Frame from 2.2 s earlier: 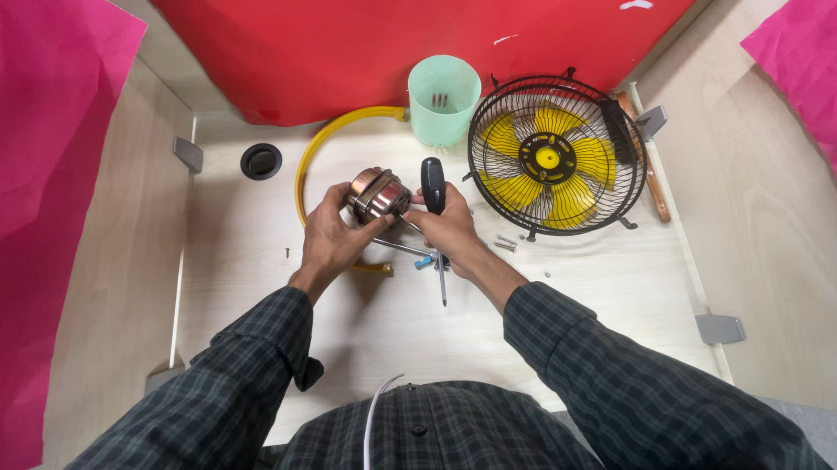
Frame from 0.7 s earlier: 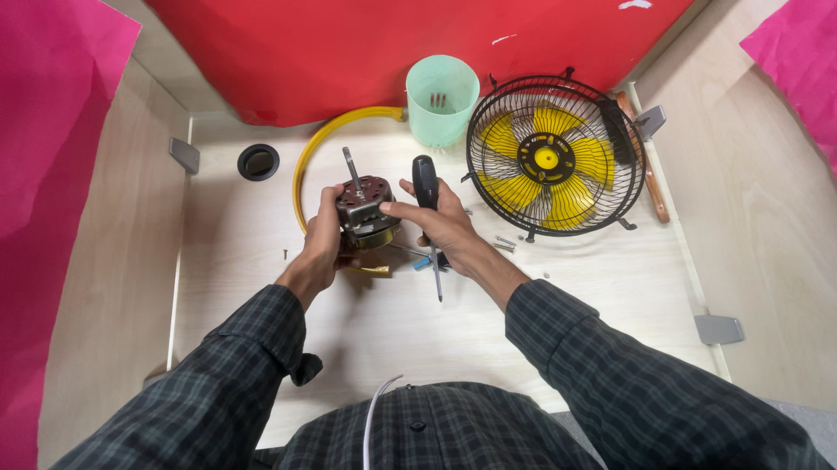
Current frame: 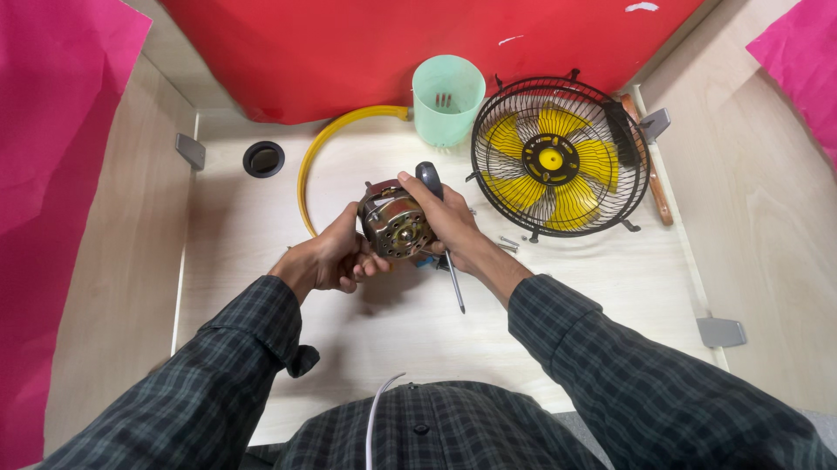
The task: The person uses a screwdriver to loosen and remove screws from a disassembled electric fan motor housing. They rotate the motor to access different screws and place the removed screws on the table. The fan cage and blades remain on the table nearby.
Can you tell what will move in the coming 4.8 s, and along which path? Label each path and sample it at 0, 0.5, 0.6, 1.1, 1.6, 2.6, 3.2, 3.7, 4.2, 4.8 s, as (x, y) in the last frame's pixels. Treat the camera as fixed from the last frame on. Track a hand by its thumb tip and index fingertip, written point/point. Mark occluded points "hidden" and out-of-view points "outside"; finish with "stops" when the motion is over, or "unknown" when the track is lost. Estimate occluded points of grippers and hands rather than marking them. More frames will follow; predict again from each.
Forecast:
metal fan motor: (395, 221) (390, 221) (384, 223) (373, 188) (380, 198) (372, 194) stops
black-handled screwdriver: (441, 228) (440, 221) (432, 219) (436, 210) (442, 215) (434, 226) (437, 207) (427, 197) (423, 213) (415, 176)
left hand: (358, 201)/(383, 265) (354, 201)/(388, 256) (358, 198)/(386, 240) (350, 183)/(367, 204) (361, 202)/(371, 219) (339, 187)/(343, 187) (362, 230)/(343, 196) (366, 218)/(341, 207) (385, 213)/(349, 191) (374, 202)/(339, 192)
right hand: (405, 176)/(398, 196) (393, 190)/(401, 198) (386, 203)/(400, 201) (401, 193)/(409, 179) (400, 201)/(409, 189) (406, 232)/(412, 212) (419, 196)/(417, 189) (400, 174)/(406, 179) (406, 175)/(400, 185) (403, 147)/(413, 164)

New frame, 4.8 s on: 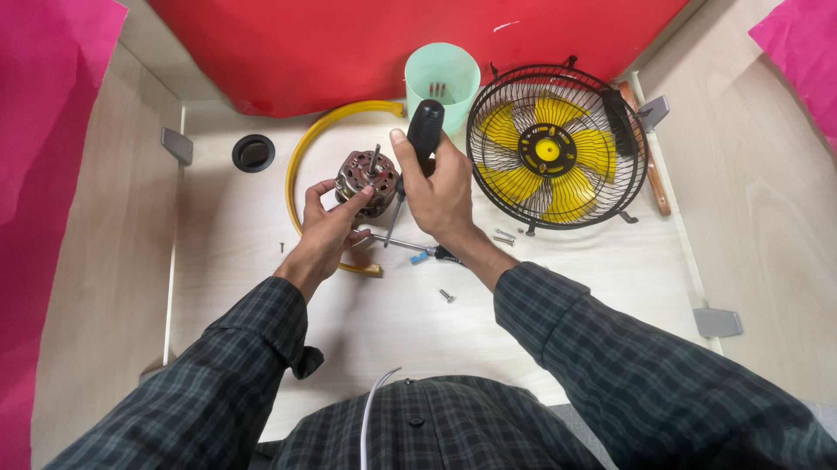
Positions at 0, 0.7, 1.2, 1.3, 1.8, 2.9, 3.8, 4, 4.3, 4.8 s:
black-handled screwdriver: (409, 166) (431, 143) (430, 153) (431, 153) (430, 152) (408, 155) (417, 154) (419, 154) (418, 148) (431, 150)
left hand: (369, 193)/(333, 184) (370, 199)/(310, 181) (377, 202)/(327, 180) (377, 202)/(326, 179) (378, 202)/(336, 175) (373, 205)/(332, 179) (379, 206)/(337, 179) (379, 208)/(336, 180) (380, 207)/(337, 178) (386, 212)/(346, 176)
right hand: (396, 136)/(407, 153) (447, 113)/(434, 129) (449, 126)/(440, 141) (450, 127)/(440, 142) (445, 125)/(439, 140) (397, 144)/(413, 142) (413, 151)/(440, 127) (410, 145)/(440, 132) (414, 153)/(440, 114) (423, 136)/(454, 125)

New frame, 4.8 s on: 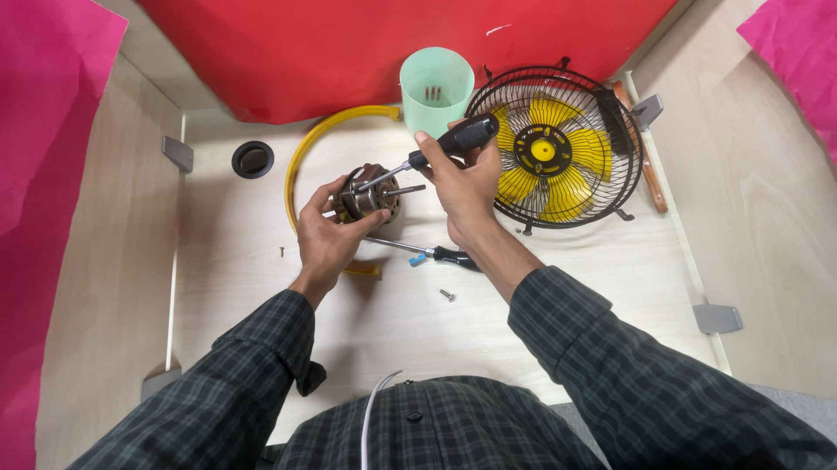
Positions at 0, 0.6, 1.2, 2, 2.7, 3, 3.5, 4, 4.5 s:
black-handled screwdriver: (429, 154) (422, 158) (414, 160) (420, 159) (415, 164) (412, 162) (414, 165) (417, 165) (407, 160)
left hand: (385, 216)/(345, 180) (379, 214)/(336, 181) (375, 213)/(331, 184) (375, 216)/(335, 183) (375, 215)/(332, 185) stops
right hand: (421, 140)/(452, 128) (416, 157)/(447, 131) (408, 154)/(445, 135) (413, 144)/(440, 138) (407, 150)/(438, 140) (405, 161)/(435, 132) (408, 146)/(435, 142) (411, 159)/(439, 134) (401, 160)/(432, 135)

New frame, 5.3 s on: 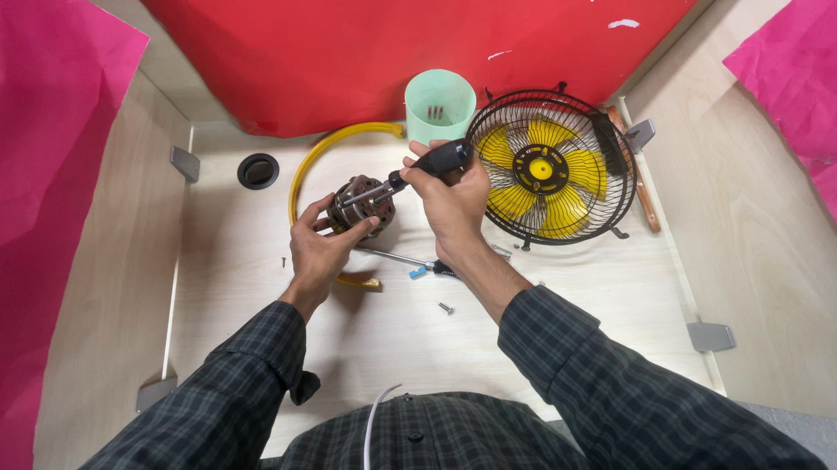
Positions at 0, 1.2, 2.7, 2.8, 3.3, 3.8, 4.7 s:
metal fan motor: (361, 206) (370, 212) (379, 207) stops
black-handled screwdriver: (409, 175) (399, 217) (403, 231) (403, 230) (407, 226) stops
left hand: (374, 226)/(331, 201) (385, 235)/(356, 188) (367, 232)/(367, 223) (367, 233)/(367, 224) (368, 229)/(365, 229) stops
right hand: (407, 171)/(431, 143) (373, 218)/(378, 195) (383, 227)/(384, 215) (383, 228)/(384, 215) (380, 229)/(389, 210) stops

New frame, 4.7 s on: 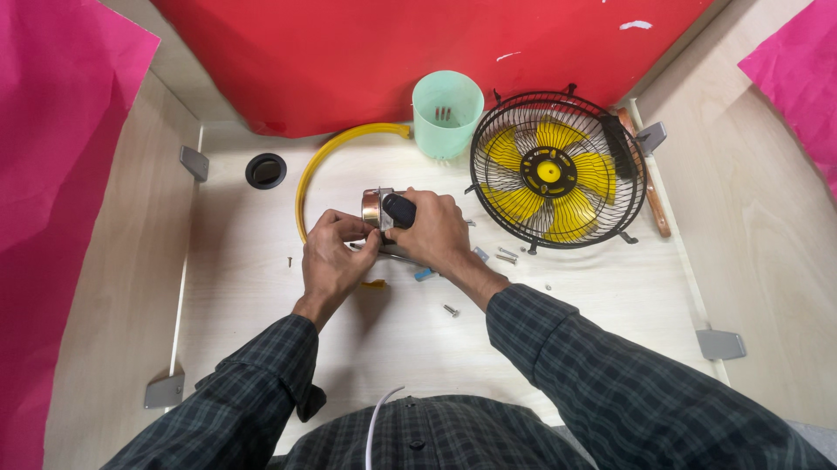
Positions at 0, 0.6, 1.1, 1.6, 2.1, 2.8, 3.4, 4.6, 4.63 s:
black-handled screwdriver: (413, 227) (417, 234) (422, 239) (432, 246) (428, 239) stops
right hand: (387, 235)/(399, 214) (387, 233)/(401, 219) (389, 231)/(402, 226) (392, 230)/(399, 234) stops

